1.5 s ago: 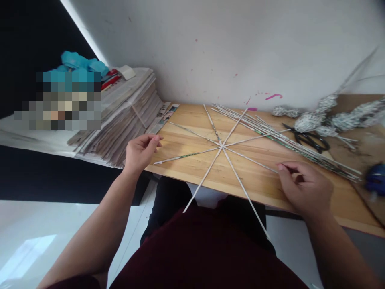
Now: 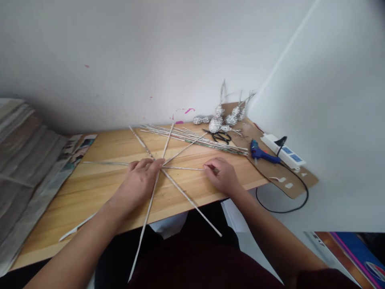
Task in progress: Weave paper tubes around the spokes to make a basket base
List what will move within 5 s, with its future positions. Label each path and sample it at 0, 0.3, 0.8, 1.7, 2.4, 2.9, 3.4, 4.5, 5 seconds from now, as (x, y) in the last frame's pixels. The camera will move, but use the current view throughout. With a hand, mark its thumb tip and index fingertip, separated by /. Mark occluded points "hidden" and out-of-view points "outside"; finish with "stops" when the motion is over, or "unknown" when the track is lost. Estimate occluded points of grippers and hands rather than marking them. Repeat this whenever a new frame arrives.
slim woven paper gourd: (226, 128) (226, 128) (226, 128) (226, 128) (226, 128) (226, 125) (234, 118) hidden (250, 111)
right hand: (207, 167)/(206, 169) (207, 168)/(206, 171) (203, 176)/(202, 180) (205, 176)/(203, 181) (225, 141)/(224, 141) (225, 126)/(227, 123) (234, 110)/(237, 111) unknown

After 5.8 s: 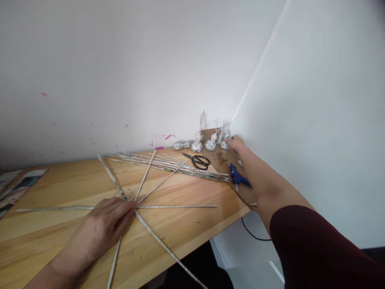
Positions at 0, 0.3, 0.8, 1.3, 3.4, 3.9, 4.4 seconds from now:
small woven paper gourd: (182, 145) (182, 145) (182, 145) (182, 145) (224, 142) (226, 141) hidden
slim woven paper gourd: (227, 133) (227, 133) (227, 133) (227, 133) (227, 133) (227, 133) (236, 134)
right hand: (225, 140)/(231, 138) (224, 139)/(227, 141) (226, 134)/(229, 136) (219, 145)/(223, 148) (223, 141)/(226, 140) (227, 143)/(227, 142) (229, 138)/(232, 139)

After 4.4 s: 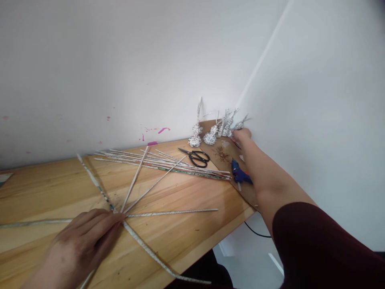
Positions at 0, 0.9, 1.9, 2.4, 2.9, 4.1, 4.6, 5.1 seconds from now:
large woven paper gourd: (196, 136) (196, 136) (196, 136) (196, 136) (196, 136) (196, 136) (196, 135) (207, 135)
right hand: (230, 131)/(233, 132) (230, 134)/(233, 135) (221, 134)/(224, 131) (220, 135)/(224, 130) (223, 136)/(225, 134) (214, 136)/(221, 134) (191, 142)/(200, 135) (203, 137)/(211, 134)

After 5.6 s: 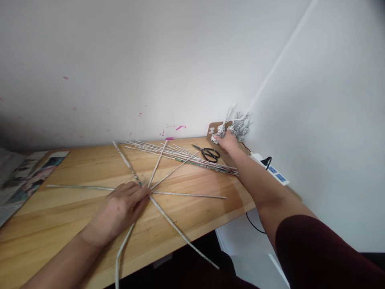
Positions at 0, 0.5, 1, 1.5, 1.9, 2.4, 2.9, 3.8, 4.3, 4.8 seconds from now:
star of paper tube spokes: (148, 192) (147, 191) (147, 192) (144, 195) (147, 191) (144, 194) (143, 197) (147, 193) (148, 194) (136, 201)
bundle of paper tubes: (183, 157) (183, 157) (183, 157) (183, 157) (188, 161) stops
left hand: (147, 198)/(151, 194) (148, 201)/(152, 197) (144, 205)/(153, 196) (137, 200)/(143, 186) (143, 209)/(151, 192) (144, 233)/(151, 198) (133, 216)/(134, 189) (145, 204)/(150, 194) (143, 204)/(149, 196) (132, 212)/(142, 202)
right hand: (215, 136)/(224, 134) (207, 157)/(209, 156) (206, 149)/(209, 149) (206, 160)/(206, 160) (205, 172)/(203, 171) (202, 165)/(203, 161) (204, 164)/(205, 162) (199, 168)/(200, 164) (190, 175)/(190, 175) (160, 200)/(161, 202)

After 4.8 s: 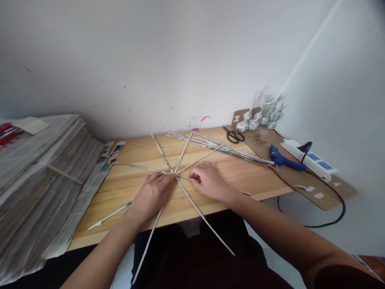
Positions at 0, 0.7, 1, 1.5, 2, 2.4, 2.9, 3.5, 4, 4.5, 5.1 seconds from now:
bundle of paper tubes: (217, 148) (219, 145) (219, 147) (218, 148) (220, 146) (220, 146) (220, 145) (218, 147) (216, 156) (211, 158) (212, 156)
left hand: (172, 184)/(178, 177) (172, 183)/(178, 177) (172, 182)/(178, 177) (172, 183)/(179, 178) (172, 183)/(179, 179) (171, 183)/(179, 178) (172, 184)/(178, 179) (172, 184)/(178, 178) (172, 182)/(178, 173) (170, 181)/(173, 171) (170, 182)/(173, 173)
right hand: (191, 177)/(193, 179) (225, 149)/(225, 150) (224, 151)/(224, 152) (222, 153)/(223, 152) (225, 149)/(225, 151) (225, 148)/(223, 148) (225, 147)/(223, 147) (219, 156)/(218, 156) (235, 171)/(238, 174) (222, 169)/(224, 167) (233, 166)/(234, 167)

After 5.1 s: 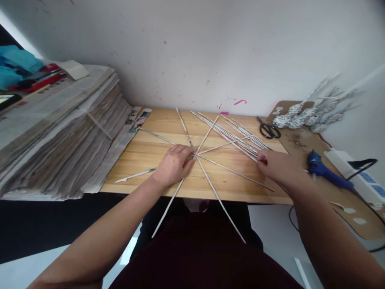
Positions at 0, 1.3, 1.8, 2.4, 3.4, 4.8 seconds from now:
single paper tube: hidden (288, 180) (278, 177) (278, 179) (261, 161) (247, 153)
left hand: (192, 160)/(197, 152) (193, 160)/(198, 154) (193, 159)/(197, 154) (193, 159)/(198, 155) (189, 137)/(187, 139) (193, 146)/(188, 148)
right hand: (261, 162)/(261, 164) (244, 152)/(243, 152) (238, 151)/(235, 152) (230, 153)/(227, 155) (212, 146)/(206, 147) (203, 147)/(200, 150)

